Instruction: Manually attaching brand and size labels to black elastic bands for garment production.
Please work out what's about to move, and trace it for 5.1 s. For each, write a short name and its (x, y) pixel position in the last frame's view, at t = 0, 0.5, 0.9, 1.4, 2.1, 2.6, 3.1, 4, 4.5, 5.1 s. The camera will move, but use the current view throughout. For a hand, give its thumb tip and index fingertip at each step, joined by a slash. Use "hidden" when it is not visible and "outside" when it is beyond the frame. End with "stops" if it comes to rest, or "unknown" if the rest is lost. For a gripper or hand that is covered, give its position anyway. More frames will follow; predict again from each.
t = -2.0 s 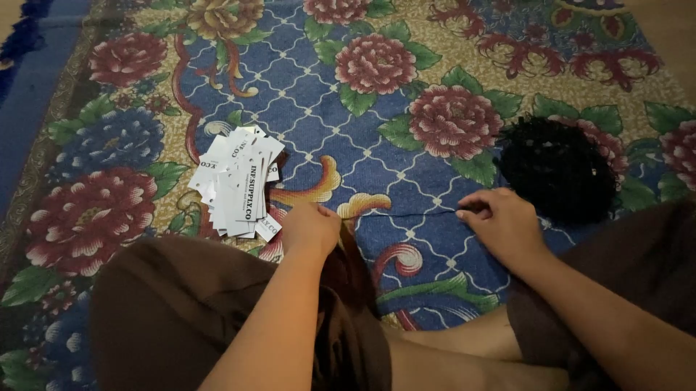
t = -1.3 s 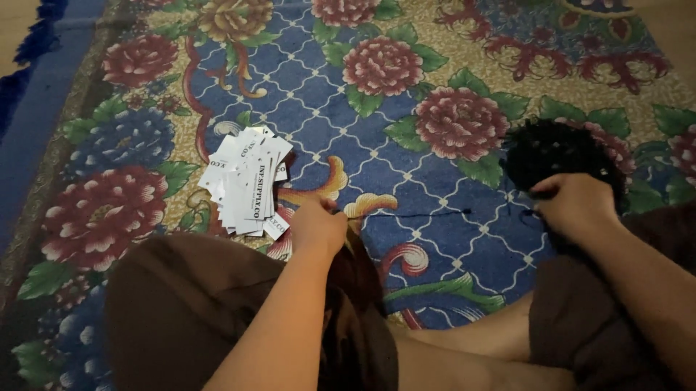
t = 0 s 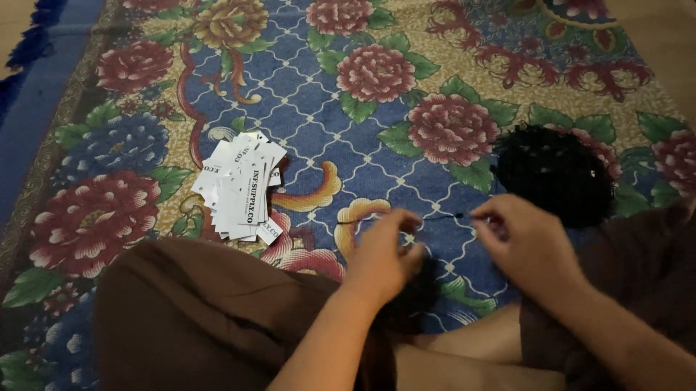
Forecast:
black tag string: (478, 223) (452, 247) (459, 227) (461, 207) (416, 209) (404, 220) (406, 222) (405, 215) stops
left hand: (417, 251)/(417, 224) (447, 257)/(455, 255) (432, 240)/(447, 252) (386, 212)/(397, 223) (341, 213)/(344, 210) (332, 224)/(326, 228) (332, 225)/(320, 230) (335, 228)/(330, 230) (334, 224)/(331, 225) (435, 237)/(435, 237)
right hand: (482, 230)/(479, 216) (455, 245)/(452, 239) (477, 219)/(473, 212) (541, 194)/(543, 185) (485, 211)/(486, 197) (473, 227)/(469, 218) (470, 229)/(476, 219) (475, 227)/(479, 220) (498, 220)/(501, 219) (445, 245)/(441, 240)

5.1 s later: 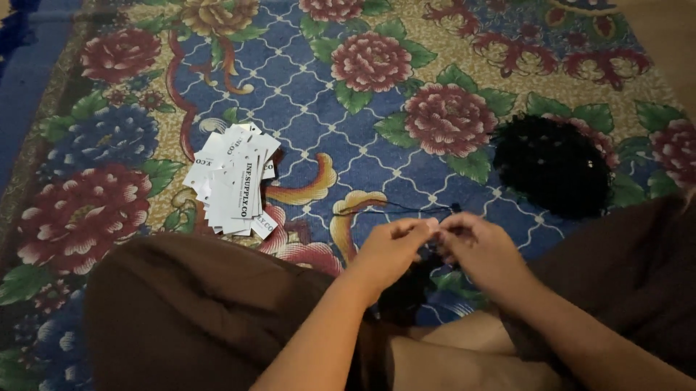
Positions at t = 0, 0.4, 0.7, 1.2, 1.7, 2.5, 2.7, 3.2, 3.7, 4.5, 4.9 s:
black tag string: (435, 237) (434, 244) (432, 241) (412, 230) (420, 237) (426, 245) (432, 239) (408, 205) (419, 198) (397, 212) (399, 218)
left hand: (432, 228)/(431, 229) (425, 239)/(428, 239) (429, 237)/(433, 239) (400, 220)/(409, 227) (414, 234)/(415, 237) (420, 244)/(422, 246) (433, 239)/(429, 247) (344, 208)/(352, 210) (354, 208)/(351, 213) (314, 223)/(314, 228) (319, 216)/(316, 224)
right hand: (442, 236)/(438, 232) (431, 253)/(442, 240) (469, 196)/(447, 202) (532, 191)/(526, 184) (555, 180)/(550, 172) (472, 203)/(457, 187) (434, 259)/(425, 259) (459, 199)/(447, 206) (487, 193)/(478, 187) (463, 213)/(463, 205) (462, 219)/(464, 213)

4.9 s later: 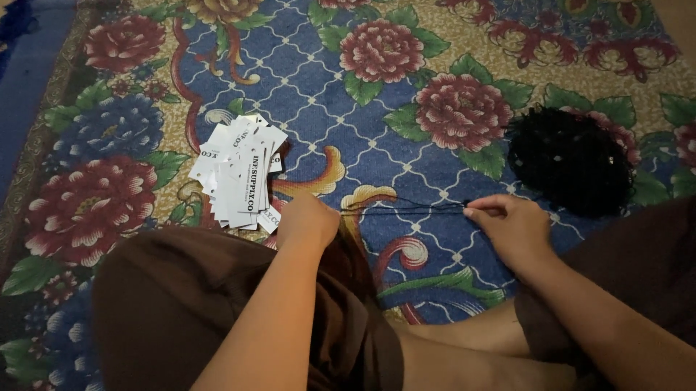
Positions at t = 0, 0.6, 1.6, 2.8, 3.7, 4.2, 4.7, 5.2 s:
black tag string: hidden hidden hidden hidden hidden (520, 178) (488, 186) (428, 218)
left hand: (323, 212)/(320, 219) (333, 214)/(329, 218) (346, 209)/(340, 204) (340, 214)/(336, 209) (359, 208)/(346, 203) (356, 206)/(345, 202) (385, 205)/(378, 198) (420, 232)/(428, 227)
right hand: (470, 216)/(472, 209) (467, 216)/(470, 209) (462, 221)/(463, 201) (470, 221)/(465, 203) (515, 177)/(515, 169) (526, 176)/(535, 176) (496, 172)/(506, 164) (427, 223)/(435, 219)

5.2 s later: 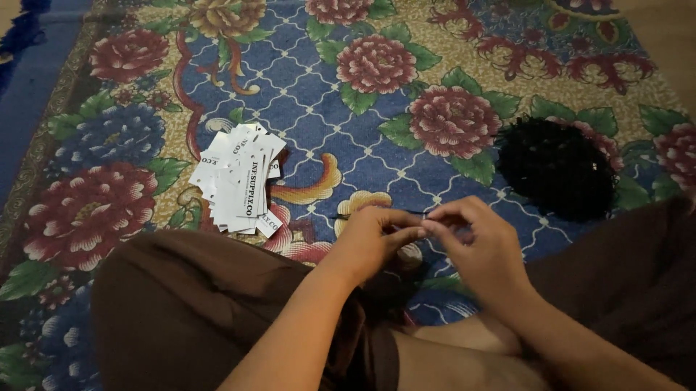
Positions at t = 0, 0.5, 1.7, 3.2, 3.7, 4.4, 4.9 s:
black tag string: (424, 220) (447, 202) (400, 220) (399, 213) (403, 214) hidden hidden
left hand: (417, 235)/(425, 230) (391, 206)/(392, 215) (332, 215)/(332, 224) (333, 225)/(335, 225) (340, 223)/(335, 221) (335, 214)/(334, 216) (335, 214)/(333, 216)
right hand: (423, 225)/(431, 222) (508, 195)/(510, 200) (451, 233)/(454, 229) (461, 222)/(468, 220) (472, 204)/(480, 211) (518, 162)/(526, 159) (539, 154)/(549, 156)

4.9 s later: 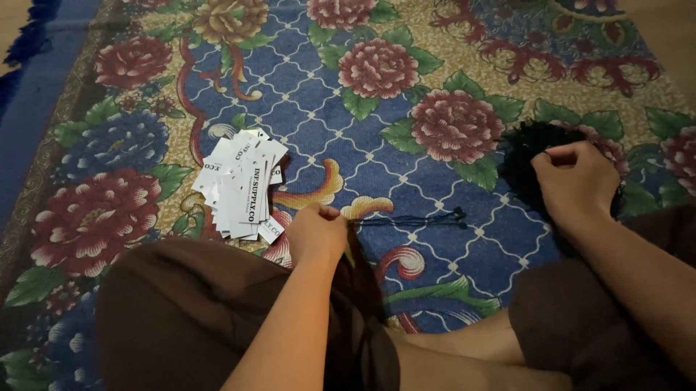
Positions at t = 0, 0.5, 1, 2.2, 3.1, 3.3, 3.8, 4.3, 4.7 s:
black tag string: (542, 155) (543, 174) (552, 178) (421, 226) (439, 239) (441, 236) (426, 232) (426, 229) (453, 201)
left hand: (338, 221)/(337, 223) (339, 222)/(338, 223) (339, 224)/(339, 223) (423, 247)/(427, 223) (432, 251)/(433, 244) (427, 244)/(431, 239) (420, 241)/(426, 242) (426, 242)/(428, 248) (401, 216)/(413, 222)
right hand: (543, 161)/(554, 163) (555, 168)/(559, 159) (574, 161)/(570, 163) (421, 228)/(421, 219) (486, 193)/(484, 182) (510, 187)/(508, 179) (433, 224)/(431, 210) (428, 229)/(429, 222) (504, 186)/(501, 183)

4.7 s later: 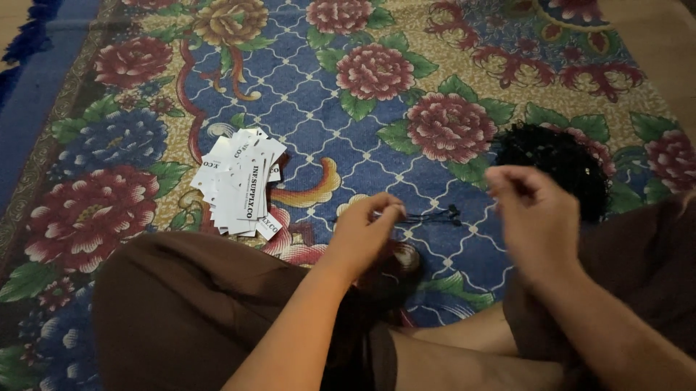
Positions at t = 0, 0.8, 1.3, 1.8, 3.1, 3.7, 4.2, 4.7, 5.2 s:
black tag string: (446, 195) (395, 221) (400, 218) (398, 220) (397, 218) hidden hidden hidden hidden
black tag string: hidden hidden hidden hidden hidden hidden (525, 162) (507, 179) (420, 224)
left hand: (396, 211)/(407, 216) (323, 219)/(321, 234) (333, 226)/(329, 231) (326, 230)/(333, 232) (331, 233)/(331, 228) (324, 220)/(315, 216) (325, 219)/(315, 217) (351, 206)/(334, 184) (422, 243)/(433, 214)
right hand: (495, 180)/(492, 177) (460, 221)/(457, 222) (465, 220)/(465, 216) (464, 215)/(462, 217) (461, 219)/(468, 218) (531, 155)/(536, 154) (534, 162)/(529, 169) (516, 168)/(518, 164) (420, 225)/(424, 220)

